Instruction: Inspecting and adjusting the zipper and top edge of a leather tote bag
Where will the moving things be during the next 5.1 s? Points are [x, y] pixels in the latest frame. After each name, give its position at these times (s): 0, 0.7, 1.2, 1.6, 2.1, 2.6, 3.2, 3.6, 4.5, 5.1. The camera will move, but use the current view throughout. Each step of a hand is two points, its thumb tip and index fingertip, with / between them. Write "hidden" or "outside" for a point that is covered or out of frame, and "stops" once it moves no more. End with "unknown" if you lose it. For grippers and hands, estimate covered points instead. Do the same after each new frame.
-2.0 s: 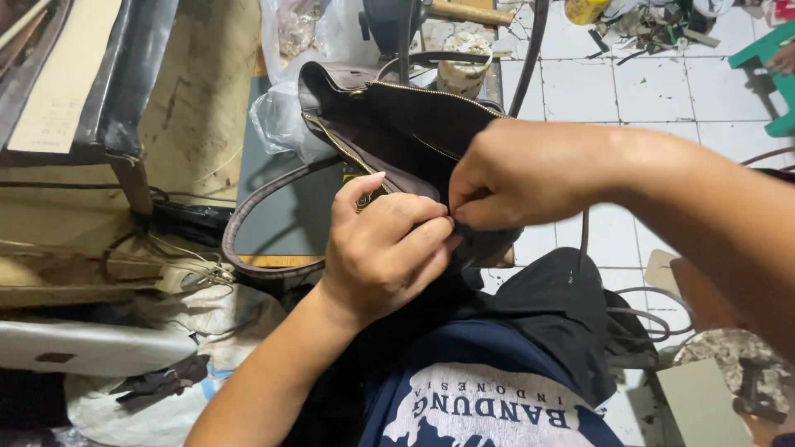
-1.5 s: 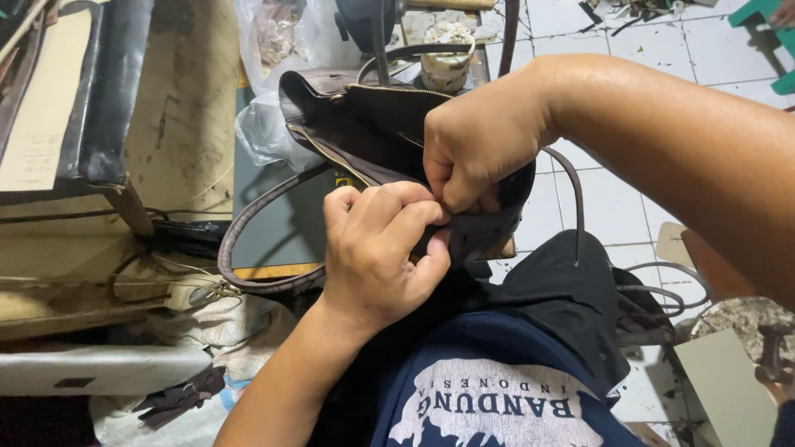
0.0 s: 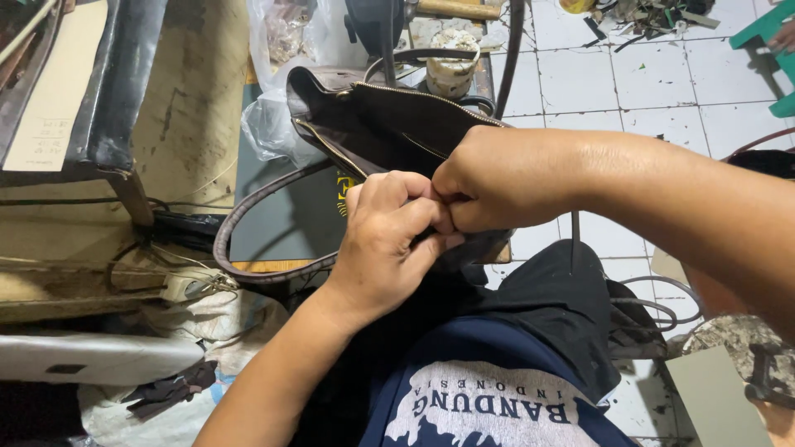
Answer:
dark brown leather tote bag: [404, 159] [412, 154] [411, 151] [408, 152] [408, 157] [407, 153] [411, 149] [417, 156] [434, 168] [436, 163]
left hand: [456, 234]/[443, 230] [454, 221]/[442, 233] [456, 219]/[438, 227] [435, 219]/[434, 229] [444, 242]/[442, 221] [444, 232]/[442, 233] [467, 241]/[455, 227] [468, 234]/[480, 222] [476, 247]/[472, 243] [465, 253]/[436, 259]
right hand: [455, 219]/[474, 219] [482, 222]/[463, 215] [474, 223]/[461, 213] [464, 234]/[455, 215] [459, 228]/[458, 225] [462, 238]/[459, 224] [479, 238]/[486, 223] [487, 245]/[492, 234] [492, 247]/[489, 238] [498, 270]/[476, 263]

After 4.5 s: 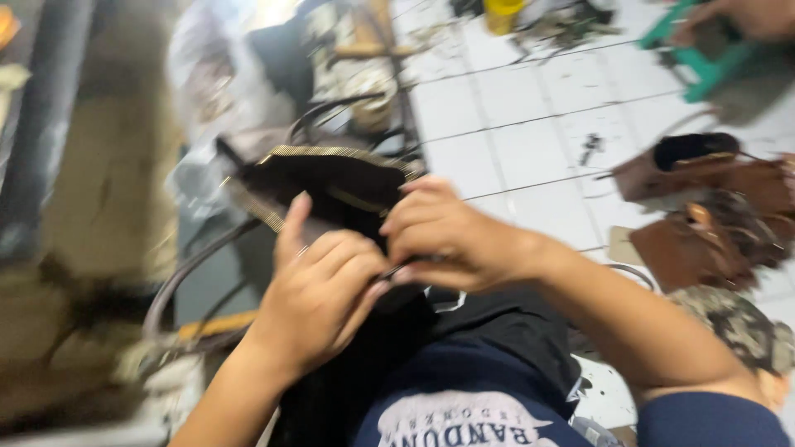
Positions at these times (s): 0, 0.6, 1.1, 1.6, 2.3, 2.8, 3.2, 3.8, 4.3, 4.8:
dark brown leather tote bag: [333, 214] [339, 207] [336, 197] [334, 198] [337, 197] [335, 199] [338, 207] [323, 216] [327, 214] [327, 227]
left hand: [384, 279]/[383, 275] [385, 284]/[364, 293] [358, 270]/[355, 291] [372, 282]/[356, 288] [387, 286]/[365, 283] [381, 285]/[362, 281] [376, 289]/[370, 283] [387, 294]/[359, 272] [404, 267]/[387, 275] [379, 282]/[350, 283]
right hand: [399, 277]/[398, 268] [408, 297]/[393, 293] [404, 292]/[406, 285] [406, 293]/[401, 283] [405, 291]/[400, 282] [404, 282]/[401, 271] [409, 283]/[396, 267] [467, 212]/[465, 212] [447, 220]/[437, 209] [415, 233]/[406, 224]

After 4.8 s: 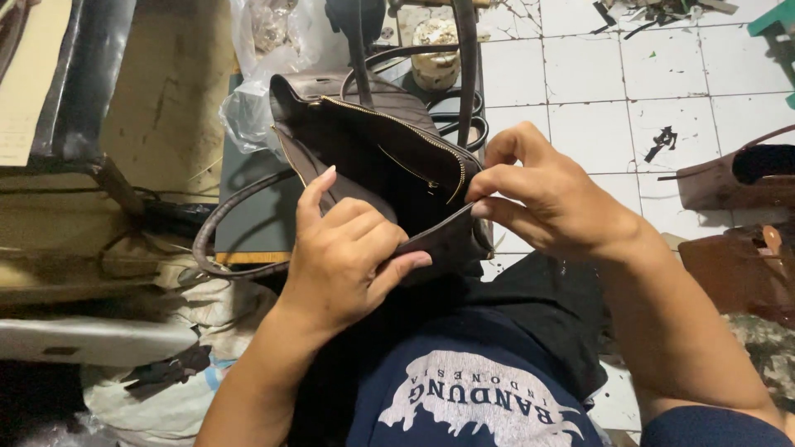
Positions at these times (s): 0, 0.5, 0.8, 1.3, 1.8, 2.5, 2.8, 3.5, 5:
dark brown leather tote bag: [385, 184] [378, 185] [375, 182] [365, 181] [362, 179] [358, 181] [360, 182] [383, 185] [363, 205]
left hand: [430, 252]/[397, 247] [391, 247]/[352, 242] [379, 248]/[368, 234] [392, 250]/[385, 244] [396, 281]/[386, 222] [370, 257]/[366, 237] [369, 257]/[368, 251] [289, 199]/[303, 147] [273, 193]/[261, 183]
right hand: [477, 208]/[468, 196] [454, 190]/[454, 188] [454, 187]/[438, 178] [404, 254]/[405, 239] [413, 253]/[408, 234] [388, 252]/[390, 242] [384, 255]/[389, 250] [412, 269]/[419, 261] [524, 138]/[498, 99]

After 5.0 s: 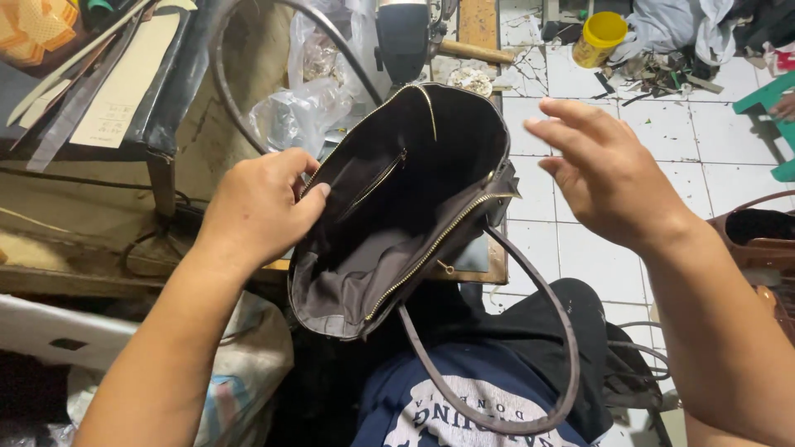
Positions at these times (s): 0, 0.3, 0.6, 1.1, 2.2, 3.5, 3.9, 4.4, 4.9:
dark brown leather tote bag: [400, 211] [401, 215] [401, 217] [418, 232] [395, 213] [410, 209] [415, 203] [437, 198] [440, 184]
left hand: [322, 191]/[311, 182] [325, 196]/[320, 182] [326, 202]/[323, 185] [332, 238]/[332, 194] [324, 234]/[308, 192] [346, 229]/[348, 211] [349, 229]/[347, 210] [395, 295]/[426, 259] [406, 283]/[399, 249]
right hand: [550, 162]/[532, 125] [555, 158]/[548, 136] [499, 155]/[511, 140] [500, 113]/[496, 109] [498, 171]/[488, 125] [484, 350]/[475, 331] [479, 319]/[464, 305] [504, 316]/[496, 294] [524, 283]/[521, 246]

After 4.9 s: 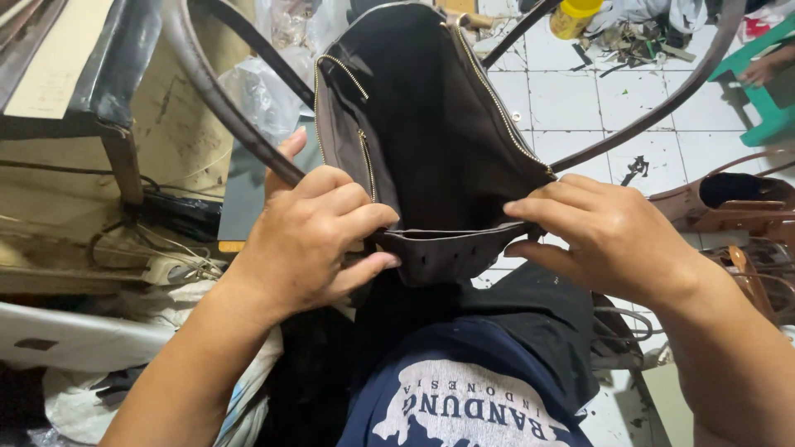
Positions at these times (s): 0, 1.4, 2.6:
left hand: [395, 256]/[386, 221] [398, 258]/[373, 233] [444, 277]/[449, 283]
right hand: [515, 249]/[512, 211] [522, 248]/[508, 225] [461, 266]/[482, 269]

